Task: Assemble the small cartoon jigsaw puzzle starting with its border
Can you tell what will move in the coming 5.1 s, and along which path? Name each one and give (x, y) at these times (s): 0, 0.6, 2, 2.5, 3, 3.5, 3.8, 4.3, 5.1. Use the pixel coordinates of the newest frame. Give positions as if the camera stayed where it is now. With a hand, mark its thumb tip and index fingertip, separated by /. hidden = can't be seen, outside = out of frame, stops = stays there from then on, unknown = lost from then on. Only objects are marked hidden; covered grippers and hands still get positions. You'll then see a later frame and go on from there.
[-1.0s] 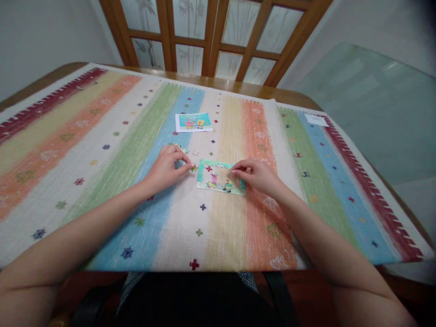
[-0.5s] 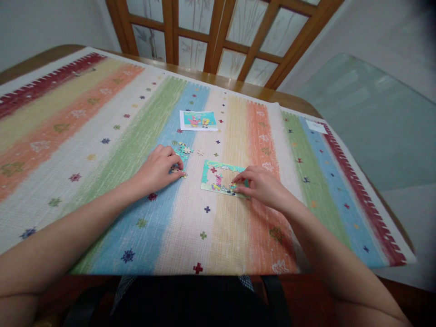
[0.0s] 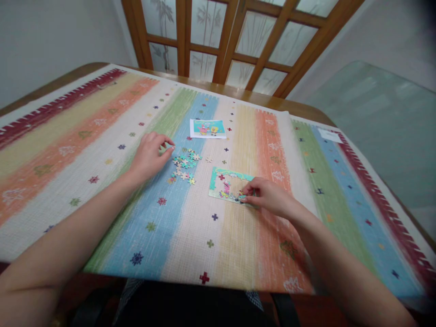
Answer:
teal jigsaw piece: (241, 196) (242, 198) (246, 201) (262, 198) hidden hidden hidden hidden hidden
left hand: (173, 149)/(173, 147) (188, 153)/(192, 147) (245, 185)/(245, 186) (245, 187)/(244, 189) (242, 186)/(242, 187) (240, 186)/(238, 180) (240, 184)/(237, 178) (193, 155)/(189, 156) (194, 183)/(193, 179)
right hand: (243, 199)/(245, 199) (243, 198)/(243, 199) (248, 203)/(249, 203) (264, 197)/(267, 198) (246, 208)/(241, 201) (244, 206)/(242, 198) (245, 201)/(241, 196) (246, 196)/(242, 189) (250, 187)/(244, 182)

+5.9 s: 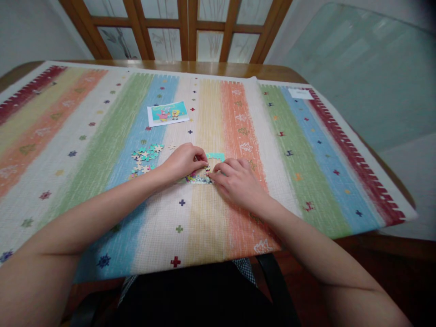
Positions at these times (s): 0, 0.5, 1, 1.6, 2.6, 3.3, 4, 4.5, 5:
teal jigsaw piece: hidden hidden hidden (233, 170) (216, 164) (213, 166) (211, 164) stops
left hand: (206, 163)/(205, 166) (205, 165)/(204, 166) (206, 167)/(203, 164) (134, 140)/(134, 143) (206, 187)/(208, 172) (207, 184)/(209, 169) (208, 184)/(208, 172) (155, 152)/(160, 152) (151, 169)/(150, 166)
right hand: (215, 180)/(210, 177) (215, 180)/(210, 178) (213, 180)/(209, 179) (248, 167)/(245, 165) (213, 162)/(215, 165) (213, 164)/(213, 166) (217, 175)/(212, 175) (220, 158)/(218, 158) (224, 157)/(220, 158)

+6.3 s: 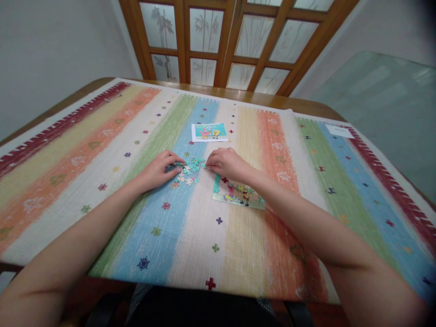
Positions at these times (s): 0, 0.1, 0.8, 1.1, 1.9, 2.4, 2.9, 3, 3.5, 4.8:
green patterned jigsaw piece: hidden hidden hidden hidden hidden hidden (183, 171) (183, 171) (195, 165) (198, 168)
left hand: (182, 170)/(185, 164) (184, 168)/(188, 162) (185, 167)/(186, 164) (190, 172)/(186, 168) (177, 154)/(180, 152) (182, 170)/(179, 168) (179, 170)/(180, 164) (179, 172)/(181, 167) (181, 170)/(179, 168) (176, 183)/(178, 179)
right hand: (212, 165)/(206, 167) (213, 160)/(205, 162) (207, 152)/(205, 152) (210, 150)/(207, 150) (198, 165)/(192, 166) (195, 162)/(192, 161) (186, 175)/(183, 176) (187, 174)/(185, 177) (191, 162)/(194, 167) (202, 165)/(198, 165)

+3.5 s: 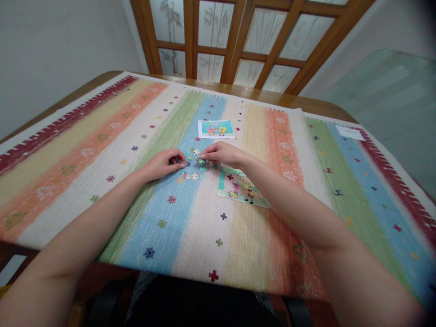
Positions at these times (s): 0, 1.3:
left hand: (187, 166)/(185, 163) (182, 178)/(183, 174)
right hand: (198, 158)/(200, 163) (207, 162)/(204, 161)

